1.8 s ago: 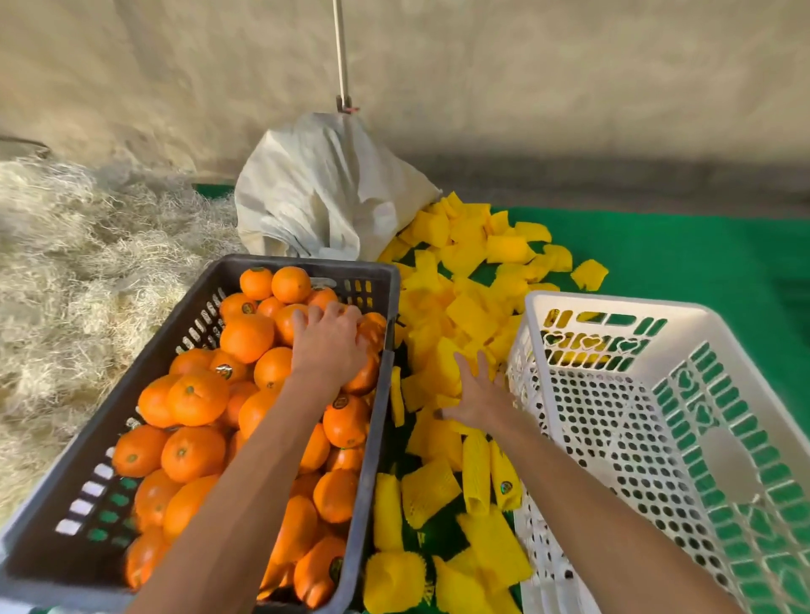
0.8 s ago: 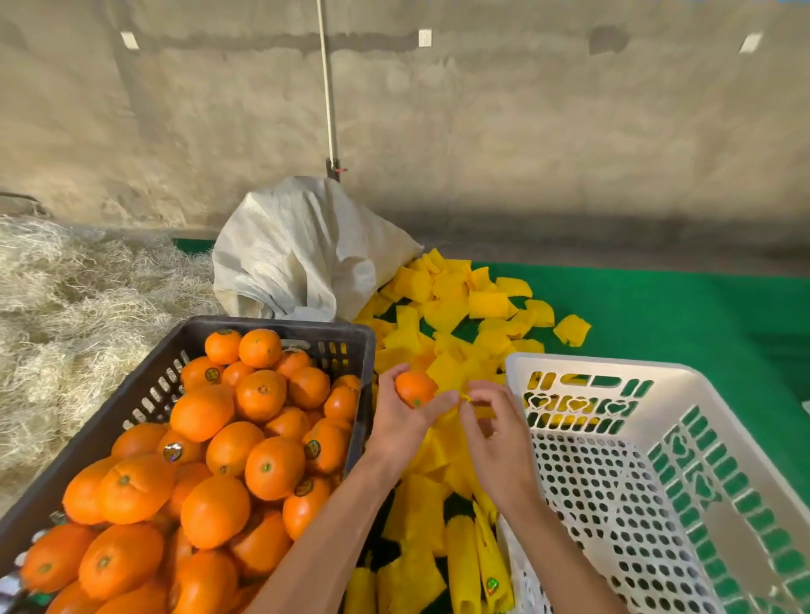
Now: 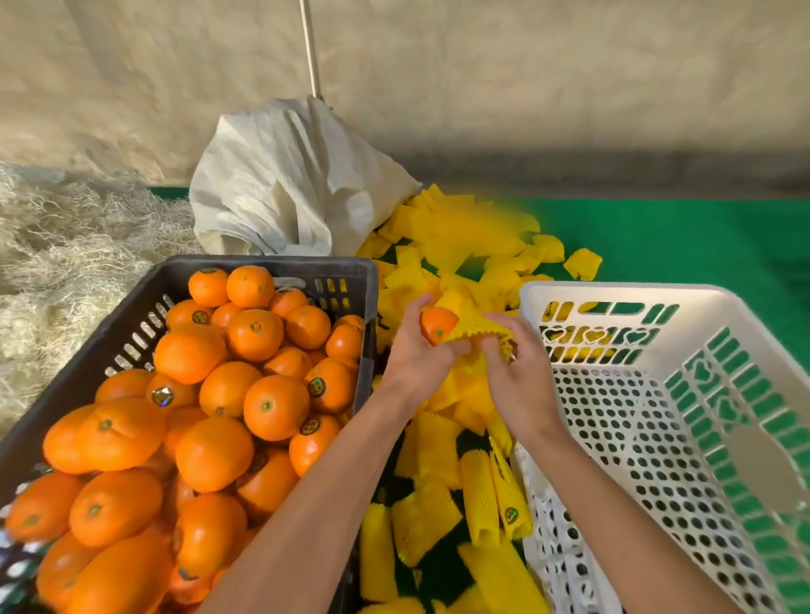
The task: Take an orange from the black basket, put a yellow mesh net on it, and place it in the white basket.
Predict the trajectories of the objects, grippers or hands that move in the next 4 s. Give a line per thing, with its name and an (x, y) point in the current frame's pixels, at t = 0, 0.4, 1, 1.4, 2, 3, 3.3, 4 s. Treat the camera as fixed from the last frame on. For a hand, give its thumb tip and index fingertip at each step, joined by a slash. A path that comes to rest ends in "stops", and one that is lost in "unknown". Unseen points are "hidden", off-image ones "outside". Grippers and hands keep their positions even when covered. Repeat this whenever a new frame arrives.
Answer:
orange: (438, 324) (448, 351) (459, 331) (445, 317) (462, 330) (573, 420) stops
orange: (329, 384) (329, 384) (329, 384) (329, 384) (329, 384) (327, 393) (338, 310) (416, 303)
yellow mesh net: (476, 323) (473, 339) (464, 329) (450, 314) (466, 328) (571, 417) stops
left hand: (471, 336)/(435, 292) (453, 332)/(448, 319) (436, 308)/(466, 320) (427, 294)/(464, 303) (425, 303)/(447, 317) (345, 398)/(351, 362) (351, 305)/(340, 296) (433, 295)/(401, 290)
right hand: (488, 333)/(481, 316) (494, 328)/(480, 318) (503, 310)/(489, 314) (476, 336)/(485, 302) (442, 350)/(491, 280) (572, 347)/(576, 337) (467, 340)/(459, 323) (418, 388)/(426, 388)

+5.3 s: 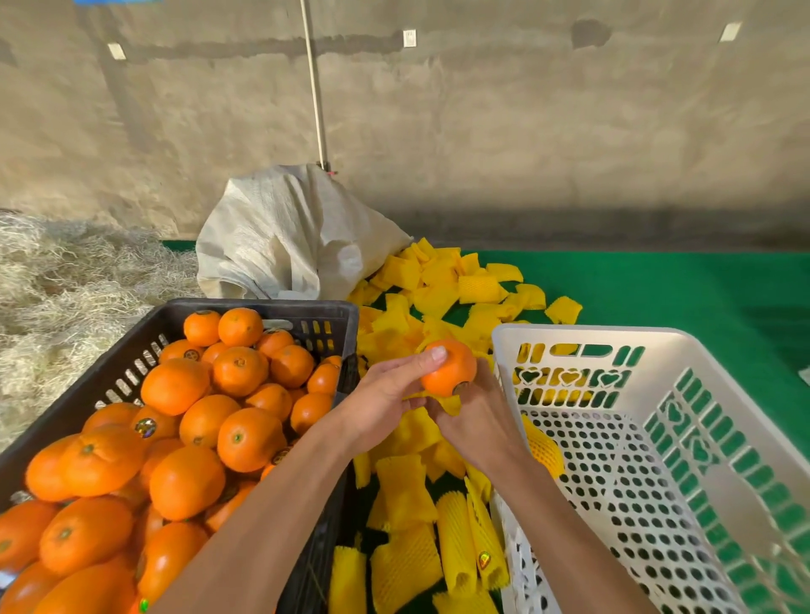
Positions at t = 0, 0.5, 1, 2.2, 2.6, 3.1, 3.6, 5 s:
orange: (447, 367) (416, 345) (452, 376) (415, 365) (433, 366) (411, 356) (447, 378) (540, 410)
yellow mesh net: (445, 403) (428, 383) (448, 411) (435, 352) (440, 349) (411, 345) (442, 368) (537, 409)
left hand: (447, 356)/(455, 363) (407, 319)/(420, 331) (450, 360)/(461, 364) (437, 351)/(396, 337) (450, 374)/(427, 354) (433, 364)/(397, 342) (462, 394)/(446, 342) (326, 374)/(338, 375)
right hand: (426, 399)/(439, 367) (445, 370)/(442, 352) (445, 383)/(458, 378) (443, 375)/(450, 356) (464, 372)/(468, 393) (438, 381)/(442, 371) (474, 363)/(474, 357) (549, 422)/(541, 385)

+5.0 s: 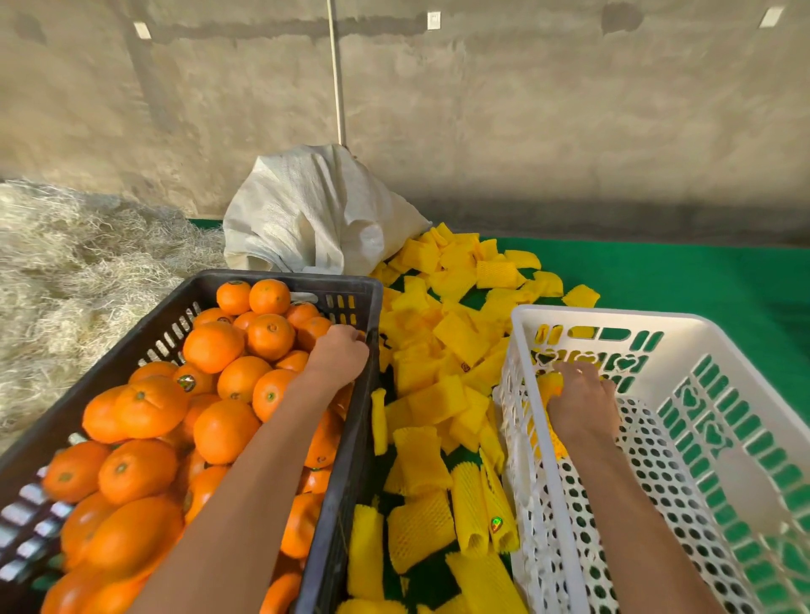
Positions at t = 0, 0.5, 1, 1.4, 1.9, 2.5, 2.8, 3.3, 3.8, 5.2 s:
orange: (557, 387) (581, 397) stops
orange: hidden hidden hidden (398, 290) (462, 345) (446, 362) (429, 356) (444, 334) (436, 329) hidden
yellow mesh net: (553, 386) (580, 396) stops
yellow mesh net: hidden hidden (417, 449) (458, 357) (451, 380) (455, 343) (448, 340) (449, 320) (442, 318) hidden
left hand: (352, 343)/(362, 346) (338, 373)/(345, 357) (337, 366)/(342, 350) (426, 282)/(408, 293) (464, 323)/(465, 337) (464, 348)/(435, 376) (439, 338)/(433, 361) (460, 336)/(419, 319) (458, 320)/(430, 311) (351, 343)/(364, 329)
right hand: (564, 399)/(558, 364) (447, 404)/(424, 382) (431, 456)/(429, 452) (456, 353)/(460, 364) (454, 359)/(456, 364) (469, 341)/(470, 343) (450, 344)/(458, 340) (470, 349)/(475, 335) (452, 359)/(468, 363) (536, 356)/(547, 341)

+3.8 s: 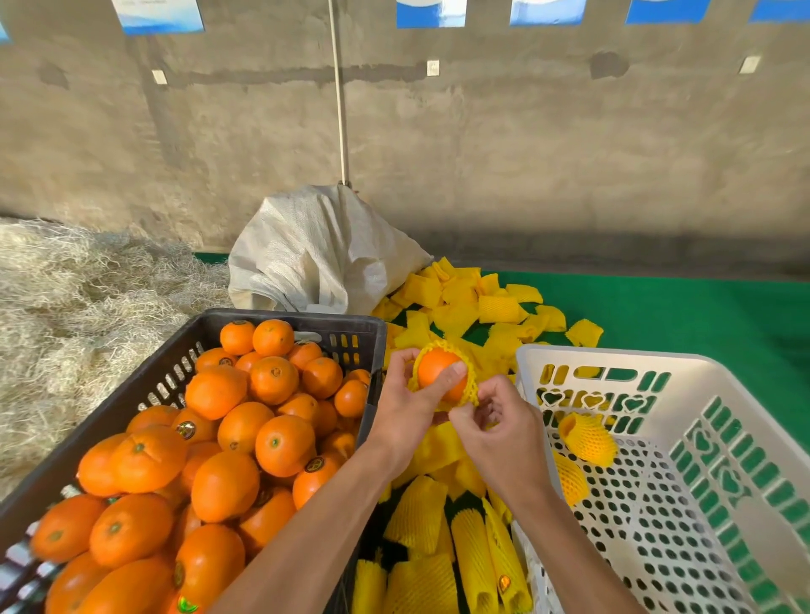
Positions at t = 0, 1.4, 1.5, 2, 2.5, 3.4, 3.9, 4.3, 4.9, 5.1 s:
orange: (442, 373) hidden hidden (550, 430) stops
orange: (320, 377) (320, 377) (320, 377) (320, 377) (332, 373) (364, 334) (430, 355) (448, 349) (456, 368) (470, 395)
yellow mesh net: (447, 360) hidden hidden (552, 428) stops
yellow mesh net: (473, 558) (473, 558) (473, 558) (473, 558) (469, 572) (447, 396) (466, 404) (475, 410) (482, 403) (484, 403)
left hand: (464, 367)/(435, 355) (354, 385)/(368, 370) (356, 389)/(363, 373) (338, 419)/(360, 377) (343, 418)/(362, 361) (385, 333)/(353, 324) (425, 344)/(421, 349) (433, 336)/(446, 357) (460, 365)/(441, 351) (448, 352)/(473, 373)
right hand: (459, 407)/(475, 411) (544, 400)/(554, 384) (515, 404)/(520, 386) (465, 515)/(463, 470) (478, 561)/(468, 510) (484, 385)/(477, 405) (498, 390)/(478, 388) (490, 405)/(481, 422) (469, 396)/(473, 380) (473, 404)/(476, 388)

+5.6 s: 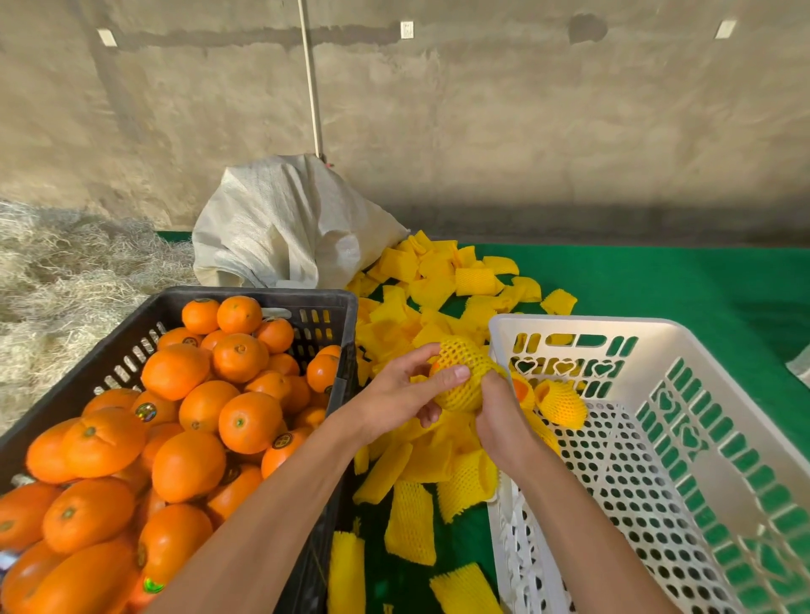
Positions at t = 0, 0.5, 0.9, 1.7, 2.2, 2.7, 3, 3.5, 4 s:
orange: (457, 373) (435, 368) (501, 350) hidden hidden hidden hidden hidden hidden
orange: (251, 423) (251, 423) (251, 423) (226, 420) (375, 326) (407, 355) (389, 339) (382, 340) (382, 333)
yellow mesh net: (463, 372) (437, 368) (497, 347) hidden hidden hidden hidden hidden hidden
yellow mesh net with sticker: (466, 484) (466, 484) (466, 484) (466, 484) (459, 495) (426, 408) (441, 367) (437, 354) (430, 355)
left hand: (463, 370)/(463, 361) (415, 330)/(429, 387) (425, 328)/(457, 344) (285, 422)/(287, 406) (393, 309)/(388, 298) (411, 337)/(409, 333) (358, 322)/(398, 335) (351, 319)/(369, 331) (348, 309)/(366, 320)
right hand: (464, 361)/(447, 361) (416, 403)/(434, 329) (472, 370)/(523, 327) (472, 388)/(473, 360) (483, 470)/(466, 457) (449, 388)/(449, 385) (469, 376)/(452, 373) (457, 385)/(448, 382) (456, 393)/(440, 371)

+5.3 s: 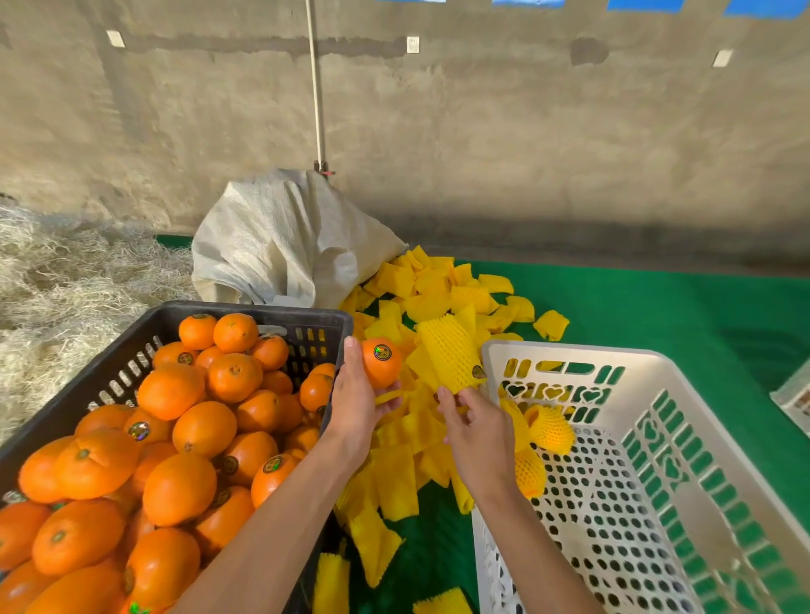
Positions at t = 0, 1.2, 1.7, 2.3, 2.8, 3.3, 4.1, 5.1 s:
orange: (380, 362) (485, 373) (601, 416) (546, 413) (389, 402) (390, 388) (380, 391) (400, 393)
yellow mesh net with sticker: (452, 353) (638, 353) (727, 378) (683, 474) stops
left hand: (350, 340)/(373, 353) (461, 339)/(487, 356) (575, 383)/(593, 399) (522, 383)/(537, 399) (362, 370)/(384, 387) (366, 359)/(383, 369) (380, 376)/(371, 367) (427, 418)/(393, 363)
right hand: (444, 390)/(453, 419) (668, 409)/(673, 439) (781, 445)/(806, 488) (655, 409)/(651, 405) (461, 409)/(464, 398) (401, 470)/(396, 440) (417, 408)/(425, 420) (440, 410)/(443, 428)

